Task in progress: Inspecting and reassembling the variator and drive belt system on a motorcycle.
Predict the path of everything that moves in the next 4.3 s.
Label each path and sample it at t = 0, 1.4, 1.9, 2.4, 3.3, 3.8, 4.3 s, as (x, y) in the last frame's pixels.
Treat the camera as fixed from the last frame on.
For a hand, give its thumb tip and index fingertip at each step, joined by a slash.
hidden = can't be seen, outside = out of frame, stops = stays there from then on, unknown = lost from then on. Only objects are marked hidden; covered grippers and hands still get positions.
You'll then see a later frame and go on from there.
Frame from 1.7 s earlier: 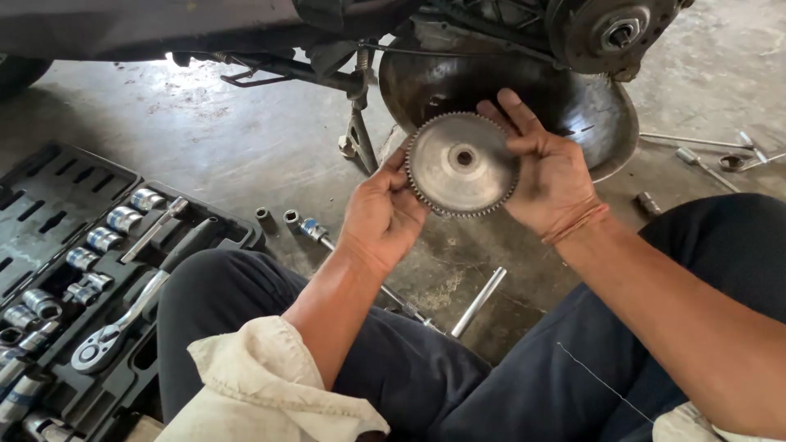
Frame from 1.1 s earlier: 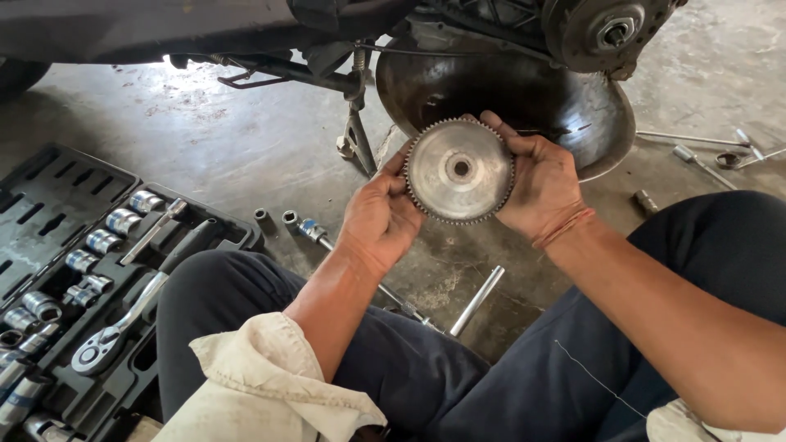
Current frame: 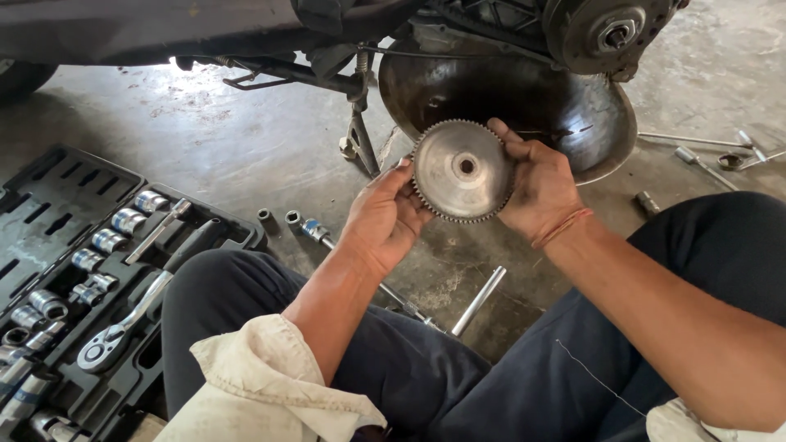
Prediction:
toothed metal variator plate: (463, 171) (485, 146) (439, 189) (320, 168) (323, 181) (337, 178) (330, 165)
left hand: (405, 161)/(419, 162) (386, 127)/(400, 130) (404, 172)/(400, 175) (285, 154)/(276, 163) (283, 211)/(270, 203) (294, 206)/(292, 198) (303, 210)/(295, 194)
right hand: (512, 142)/(489, 121) (560, 93)/(449, 122) (504, 123)/(409, 172) (467, 157)/(416, 213) (442, 194)/(425, 227) (440, 197)/(424, 228) (440, 205)/(428, 230)

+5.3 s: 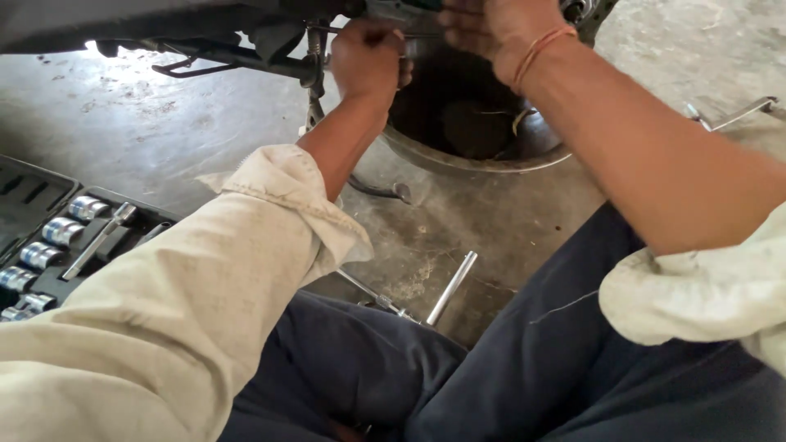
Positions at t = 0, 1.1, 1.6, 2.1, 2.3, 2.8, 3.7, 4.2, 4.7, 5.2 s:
clutch and pulley assembly: hidden (547, 17) (537, 13) (549, 3) (546, 3) outside outside outside (541, 1) (545, 11)
left hand: (400, 33)/(399, 29) (483, 17)/(464, 9) unknown
right hand: outside outside/(562, 10) outside/(552, 33) outside outside outside outside outside outside outside

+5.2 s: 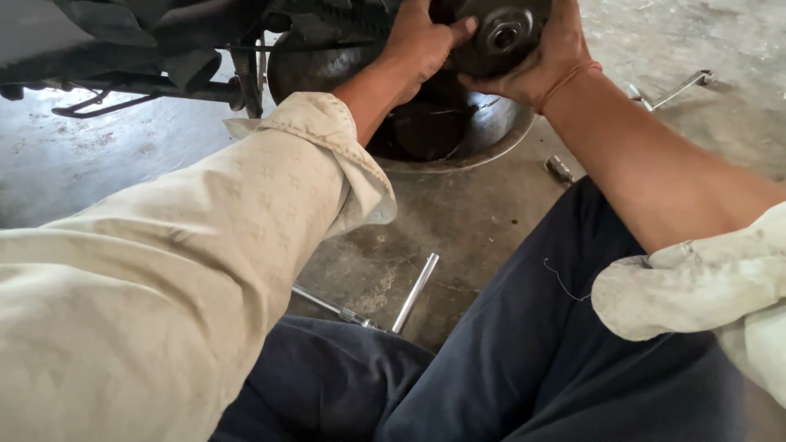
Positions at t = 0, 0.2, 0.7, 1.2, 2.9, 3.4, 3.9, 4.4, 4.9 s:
black toothed drive belt: (356, 20) (356, 20) (399, 24) (395, 25) hidden (407, 83) (417, 97) (418, 97) (419, 107)
left hand: (475, 22)/outside (478, 17)/outside outside/(300, 12) outside/(316, 10) unknown
right hand: outside outside outside outside outside/(514, 12) outside/(516, 14) outside/(520, 9) stops

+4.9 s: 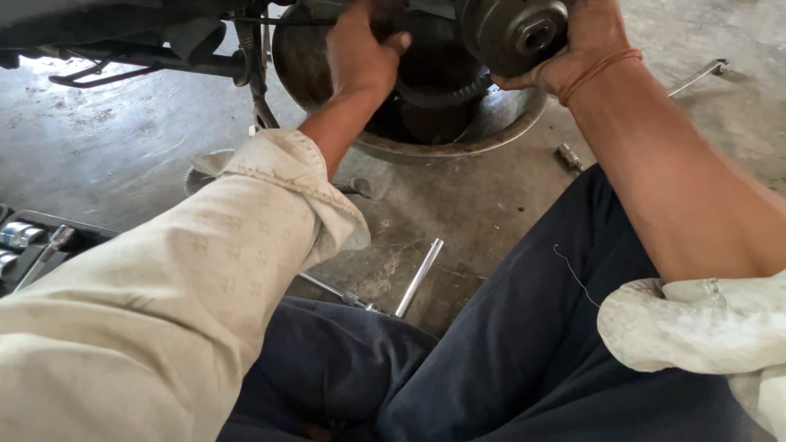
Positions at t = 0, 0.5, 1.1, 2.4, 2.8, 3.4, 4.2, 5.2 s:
clutch and pulley assembly: (516, 29) (522, 32) (522, 36) (519, 66) (521, 81) (464, 198) (455, 244) (458, 244)
black toothed drive belt: (432, 93) (447, 105) (432, 104) (410, 116) (399, 143) (379, 237) (412, 215) (416, 208)
left hand: (405, 35)/(384, 4) (432, 67)/(406, 26) (406, 45)/(384, 17) outside outside/(380, 0) (429, 120)/(417, 74) (473, 85)/(458, 88) (463, 89)/(459, 81)
right hand: outside outside outside (579, 21)/(512, 18) (594, 50)/(512, 48) (514, 147)/(470, 169) (488, 203)/(459, 208) (476, 224)/(475, 195)

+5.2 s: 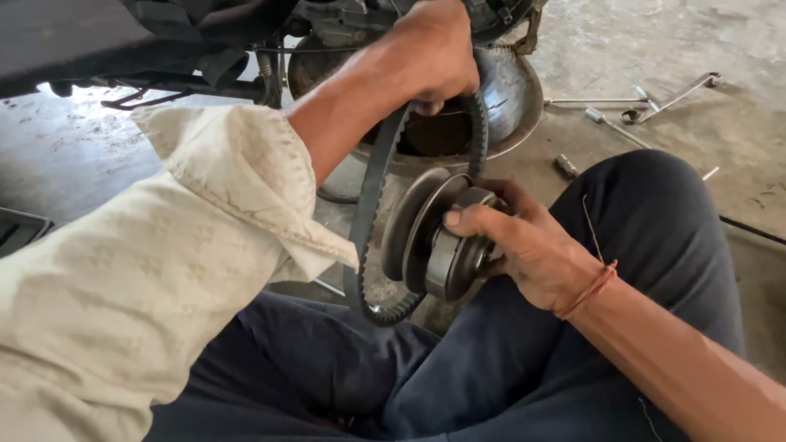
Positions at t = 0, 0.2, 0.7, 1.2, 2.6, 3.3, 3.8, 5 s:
clutch and pulley assembly: (443, 236) (444, 224) (469, 221) (477, 210) (458, 153) (432, 203) (412, 218) (384, 238)
black toothed drive belt: (403, 203) (410, 192) (375, 188) (375, 247) (363, 320) stops
left hand: (446, 94)/(442, 87) (466, 92)/(450, 85) (375, 68)/(367, 78) (303, 169)/(313, 174) (399, 87)/(395, 107) (378, 140)/(375, 155) (368, 168)/(366, 173) (313, 182)/(381, 211)
right hand: (457, 214)/(459, 191) (446, 225)/(478, 165) (500, 186)/(478, 175) (531, 162)/(479, 171) (474, 153)/(410, 165) (448, 182)/(416, 196) (455, 177)/(406, 185) (466, 211)/(420, 224)

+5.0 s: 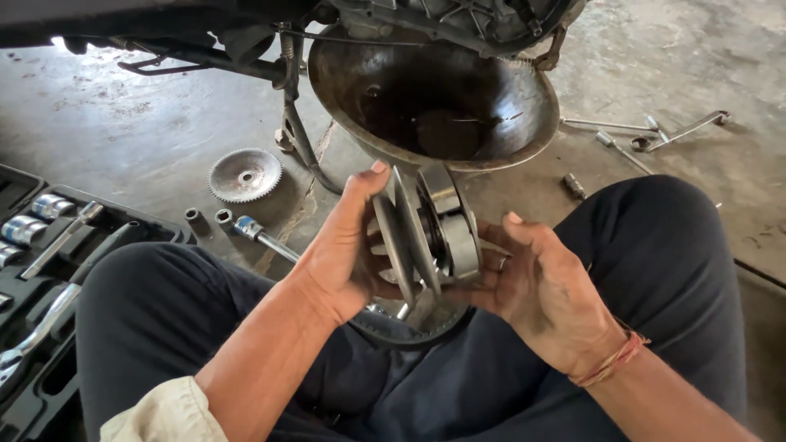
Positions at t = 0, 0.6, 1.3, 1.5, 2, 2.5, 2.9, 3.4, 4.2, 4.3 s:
clutch and pulley assembly: (427, 231) (433, 240) (422, 236) (416, 213) (426, 188) (413, 204) (401, 214) (403, 222) (420, 220) (425, 216)
left hand: (370, 168)/(421, 205) (404, 179)/(419, 200) (387, 170)/(423, 201) (377, 145)/(423, 163) (357, 157)/(418, 149) (348, 167)/(407, 162) (338, 180)/(396, 173) (348, 181)/(402, 180) (379, 176)/(403, 204) (360, 202)/(352, 208)
right hand: (517, 212)/(461, 222) (504, 228)/(452, 237) (498, 239)/(464, 230) (492, 229)/(466, 213) (490, 226)/(489, 171) (447, 255)/(484, 179) (407, 284)/(474, 152) (391, 278)/(445, 143) (399, 256)/(458, 153) (404, 249)/(464, 151)

